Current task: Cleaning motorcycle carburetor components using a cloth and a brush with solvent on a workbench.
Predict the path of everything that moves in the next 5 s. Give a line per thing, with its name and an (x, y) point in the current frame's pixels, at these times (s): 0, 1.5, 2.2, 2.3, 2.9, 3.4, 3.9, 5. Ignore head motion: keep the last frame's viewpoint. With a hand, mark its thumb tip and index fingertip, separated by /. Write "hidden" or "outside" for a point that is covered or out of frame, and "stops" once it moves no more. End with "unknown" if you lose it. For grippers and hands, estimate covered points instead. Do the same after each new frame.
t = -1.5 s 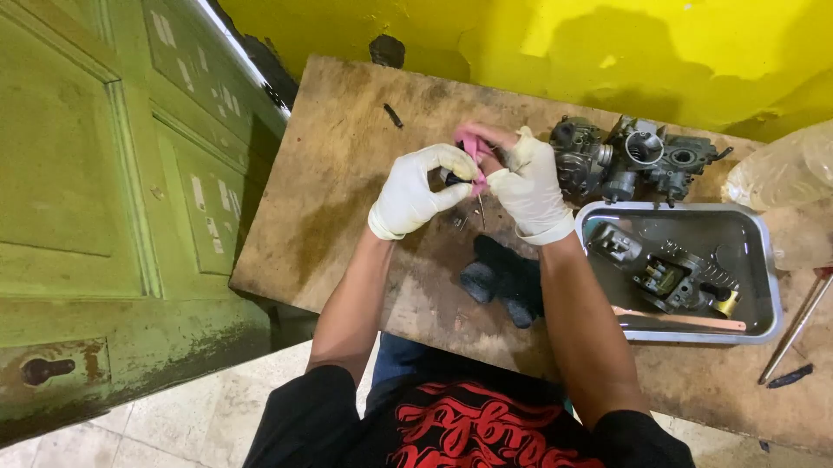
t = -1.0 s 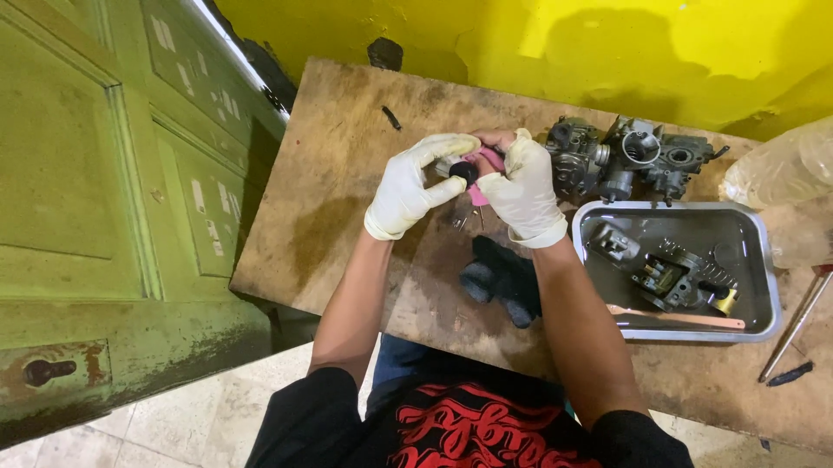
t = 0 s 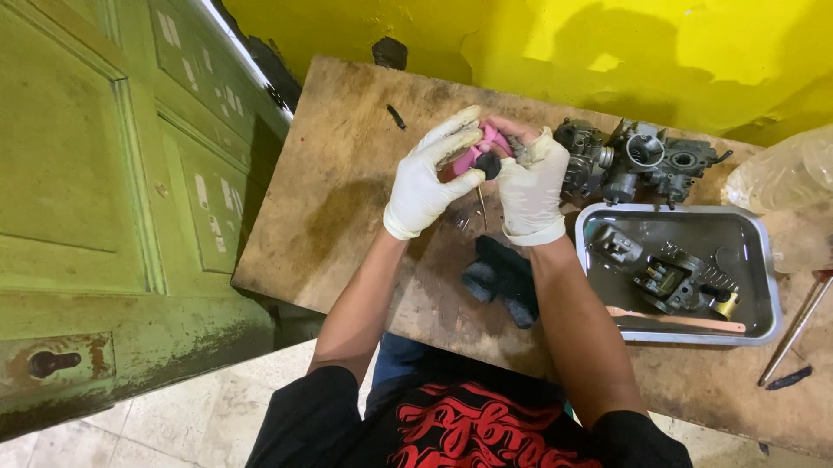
pink sock used as a cloth: (476, 147) (480, 164) (481, 179) (484, 174) (486, 184) (495, 178) (471, 182) (449, 132)
black twin carburetor float: (485, 162) (461, 136) (465, 177) (473, 159) (477, 157) (481, 155) (487, 171) (356, 108)
left hand: (488, 173)/(478, 129) (461, 150)/(457, 148) (478, 175)/(469, 172) (478, 174)/(470, 172) (478, 171)/(471, 169) (474, 165)/(477, 159) (484, 174)/(466, 122) (361, 121)/(345, 91)
right hand: (486, 136)/(494, 112) (493, 131)/(502, 118) (473, 163)/(483, 137) (481, 155)/(486, 137) (483, 145)/(485, 135) (503, 122)/(508, 109) (474, 147)/(480, 126) (473, 107)/(480, 81)

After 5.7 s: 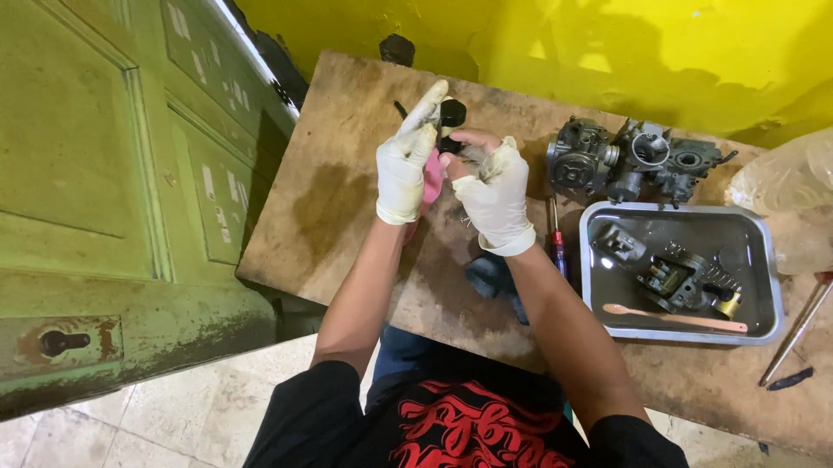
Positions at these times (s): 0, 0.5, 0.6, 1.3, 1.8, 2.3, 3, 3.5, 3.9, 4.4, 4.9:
black twin carburetor float: (449, 129) (485, 155) (527, 172) (608, 293) (610, 292) (612, 284) hidden hidden (611, 280) (574, 258) (456, 187)
left hand: (432, 127)/(440, 95) (406, 116)/(446, 110) (402, 113)/(439, 106) (408, 113)/(437, 98) (407, 114)/(437, 100) (401, 112)/(434, 98) (405, 113)/(438, 102) (407, 114)/(437, 100) (403, 112)/(431, 98) (415, 134)/(410, 130) (416, 155)/(405, 152)
right hand: (444, 154)/(452, 138) (490, 181)/(494, 166) (531, 196)/(531, 179) (612, 298)/(620, 281) (616, 300)/(628, 298) (606, 296)/(622, 295) (600, 288)/(622, 296) (603, 292)/(621, 295) (609, 295)/(619, 298) (575, 269)/(571, 268) (468, 206)/(469, 192)

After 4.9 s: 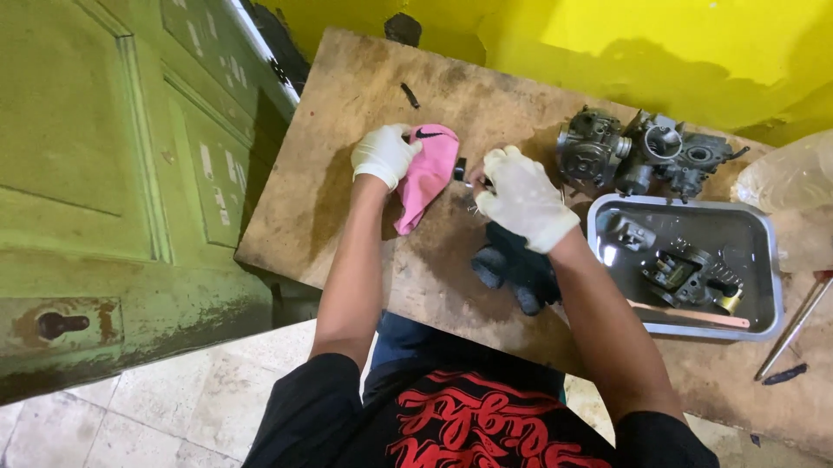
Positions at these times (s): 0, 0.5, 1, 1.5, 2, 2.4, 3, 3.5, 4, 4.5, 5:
pink sock used as a cloth: (428, 174) (430, 177) (436, 179) (440, 185) (439, 192) (442, 192) (446, 190) (442, 188) (422, 165) stops
black twin carburetor float: (466, 174) (454, 149) (464, 144) (462, 147) (462, 145) (476, 139) (476, 128) (476, 128) (462, 145) (451, 160) (453, 160)
left hand: (424, 140)/(412, 137) (437, 129)/(430, 130) (442, 130)/(448, 125) (443, 148)/(443, 123) (431, 148)/(447, 137) (453, 160)/(466, 140) (468, 156)/(458, 121) (455, 144)/(462, 122) (415, 123)/(390, 128) (417, 199)/(391, 192) (430, 202)/(408, 201)
right hand: (478, 194)/(479, 180) (460, 164)/(458, 144) (468, 158)/(460, 136) (463, 157)/(455, 136) (460, 147)/(456, 125) (469, 126)/(482, 117) (475, 123)/(489, 94) (480, 122)/(494, 109) (464, 140)/(478, 123) (457, 161)/(459, 139) (457, 161)/(459, 138)

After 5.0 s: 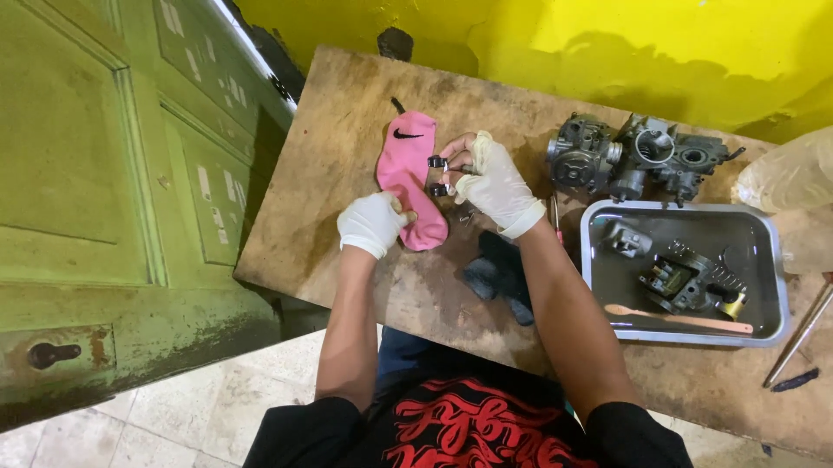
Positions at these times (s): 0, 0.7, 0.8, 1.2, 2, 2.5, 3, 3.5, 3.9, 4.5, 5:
pink sock used as a cloth: (409, 179) (424, 163) (424, 162) (422, 152) (426, 155) (426, 172) (467, 149) (499, 147) (521, 160) (506, 144) (513, 153)
black twin carburetor float: (439, 175) (449, 165) (447, 164) (444, 167) (442, 161) (434, 169) (475, 125) (508, 118) (540, 111) (541, 109) (532, 103)
left hand: (421, 215)/(400, 215) (443, 193)/(430, 163) (447, 195)/(434, 166) (417, 173)/(421, 152) (445, 176)/(435, 167) (427, 170)/(423, 152) (468, 136)/(460, 95) (528, 106)/(517, 77) (564, 146)/(563, 100) (539, 89)/(541, 70) (543, 116)/(561, 77)
right hand: (443, 176)/(444, 153) (451, 165)/(455, 144) (450, 163)/(454, 144) (448, 166)/(450, 147) (446, 160)/(446, 153) (449, 171)/(446, 151) (487, 129)/(497, 116) (521, 120)/(530, 114) (551, 119)/(563, 112) (535, 116)/(552, 97) (556, 114)/(557, 113)

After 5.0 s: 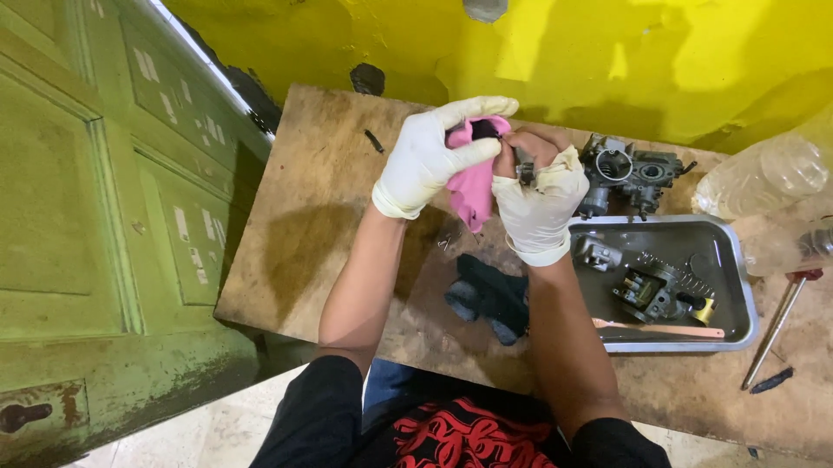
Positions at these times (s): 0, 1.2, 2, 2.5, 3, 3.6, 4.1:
pink sock used as a cloth: (472, 178) (457, 175) (471, 169) (465, 181) (457, 155) (457, 180) (459, 190)
black twin carburetor float: (485, 131) (468, 144) (497, 143) (499, 139) (500, 135) (482, 139) (499, 127)
left hand: (497, 143)/(509, 107) (466, 116)/(480, 70) (495, 153)/(496, 75) (474, 118)/(488, 67) (447, 93)/(443, 50) (479, 109)/(481, 61) (490, 141)/(507, 73)
right hand: (508, 140)/(509, 140) (497, 149)/(489, 148) (511, 143)/(507, 137) (496, 144)/(492, 141) (527, 136)/(534, 130) (501, 146)/(506, 139) (512, 137)/(518, 131)

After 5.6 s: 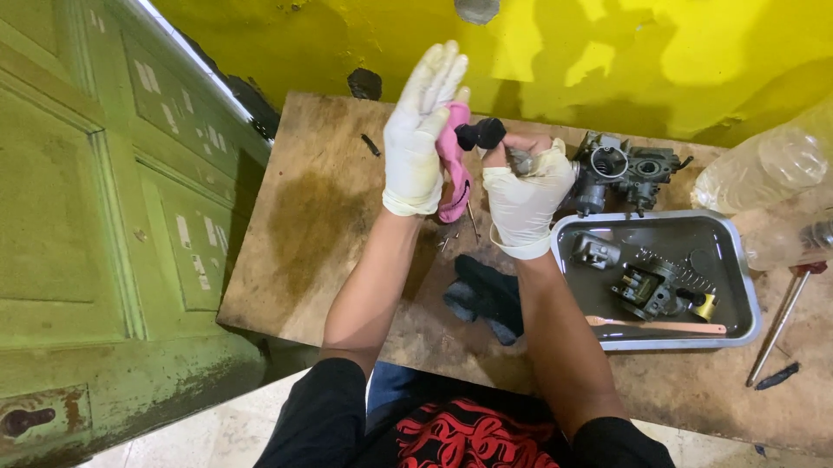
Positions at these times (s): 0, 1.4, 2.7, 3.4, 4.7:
pink sock used as a cloth: (453, 162) (435, 164) (405, 167) (446, 191) (410, 265)
black twin carburetor float: (480, 134) (507, 132) hidden hidden hidden
left hand: (447, 111)/(433, 52) (406, 99)/(386, 47) (386, 114)/(370, 59) (433, 154)/(459, 100) (504, 183)/(512, 150)
right hand: (495, 136)/(501, 140) (522, 136)/(531, 137) (412, 210)/(403, 188) (436, 207)/(420, 190) (542, 335)/(542, 305)

